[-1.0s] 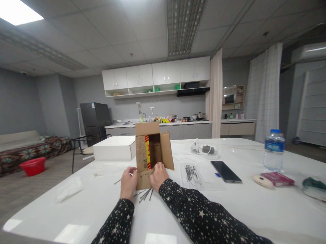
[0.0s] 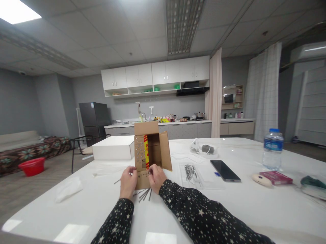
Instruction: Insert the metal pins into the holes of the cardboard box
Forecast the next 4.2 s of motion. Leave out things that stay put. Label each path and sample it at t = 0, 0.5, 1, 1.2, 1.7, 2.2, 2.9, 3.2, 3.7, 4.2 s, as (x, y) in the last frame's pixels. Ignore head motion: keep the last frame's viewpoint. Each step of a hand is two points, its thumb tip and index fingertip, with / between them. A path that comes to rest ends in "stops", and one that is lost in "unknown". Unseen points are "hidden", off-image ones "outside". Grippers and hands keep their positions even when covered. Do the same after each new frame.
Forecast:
right hand: (152, 175)/(149, 174) (143, 189)/(139, 188) (142, 193)/(139, 192) (144, 188)/(141, 186) (154, 175)/(154, 172) (160, 173)/(160, 170) (159, 172)/(159, 171) (159, 171)/(158, 170) (157, 171)/(158, 168) (158, 171)/(156, 171)

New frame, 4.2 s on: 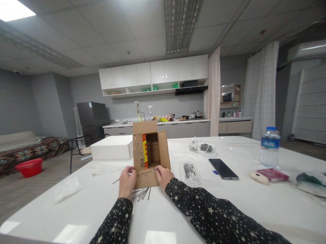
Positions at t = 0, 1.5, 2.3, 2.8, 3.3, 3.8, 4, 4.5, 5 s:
thin metal pin: hidden hidden (146, 190) (152, 172) (153, 171) (153, 167) hidden hidden hidden
right hand: (157, 170)/(155, 171) (145, 192)/(143, 190) (148, 192)/(144, 192) (154, 177)/(152, 173) (155, 176)/(155, 171) (155, 174)/(153, 167) (155, 173)/(154, 165) (167, 159)/(168, 155) (173, 153)/(170, 156)

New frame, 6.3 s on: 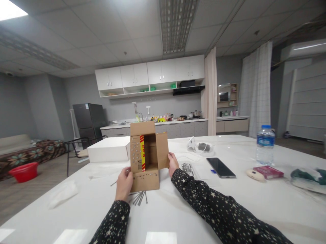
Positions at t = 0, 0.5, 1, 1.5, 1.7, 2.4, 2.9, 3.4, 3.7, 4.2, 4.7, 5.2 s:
right hand: (168, 153)/(167, 154) (168, 154)/(167, 155) (163, 156)/(165, 150) (150, 178)/(149, 175) (153, 176)/(153, 173) (155, 174)/(154, 172) stops

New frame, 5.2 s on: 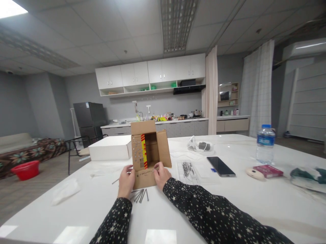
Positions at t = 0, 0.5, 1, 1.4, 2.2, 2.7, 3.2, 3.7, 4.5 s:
right hand: (156, 170)/(155, 168) (153, 171)/(152, 169) (144, 186)/(142, 186) (144, 191)/(141, 191) (145, 197)/(141, 196) (146, 198)/(143, 199) (146, 196)/(142, 197) (150, 181)/(149, 172) (150, 180)/(150, 170)

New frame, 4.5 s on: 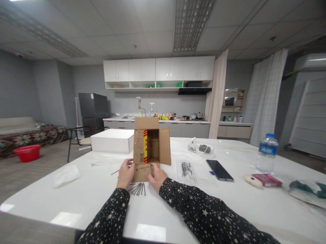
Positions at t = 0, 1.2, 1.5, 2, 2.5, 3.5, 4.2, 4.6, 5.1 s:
right hand: (150, 175)/(150, 165) (154, 170)/(153, 167) (153, 170)/(153, 167) (154, 170)/(151, 167) (154, 169)/(151, 167) (150, 168)/(149, 168) (142, 185)/(140, 183) (143, 190)/(140, 188) (144, 191)/(141, 190)

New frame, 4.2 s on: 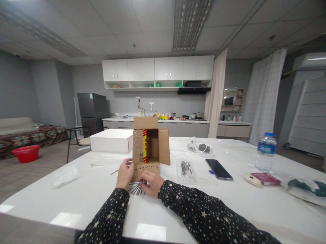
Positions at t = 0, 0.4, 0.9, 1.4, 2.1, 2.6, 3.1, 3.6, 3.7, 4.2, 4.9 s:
left hand: (133, 163)/(133, 160) (133, 163)/(133, 160) (133, 163)/(133, 160) (133, 163)/(133, 160) (133, 164)/(133, 160) (129, 173)/(129, 174) (129, 178)/(130, 179) (130, 178)/(131, 178) (131, 178)/(132, 178) (132, 179)/(133, 178) (134, 179)/(134, 178)
right hand: (142, 185)/(139, 183) (143, 190)/(139, 188) (143, 191)/(141, 190) (143, 191)/(141, 191) (142, 190)/(140, 190) (141, 188)/(140, 188) (145, 184)/(142, 184) (145, 185)/(140, 186) (145, 186)/(140, 186) (146, 187)/(139, 188) (140, 198)/(139, 191)

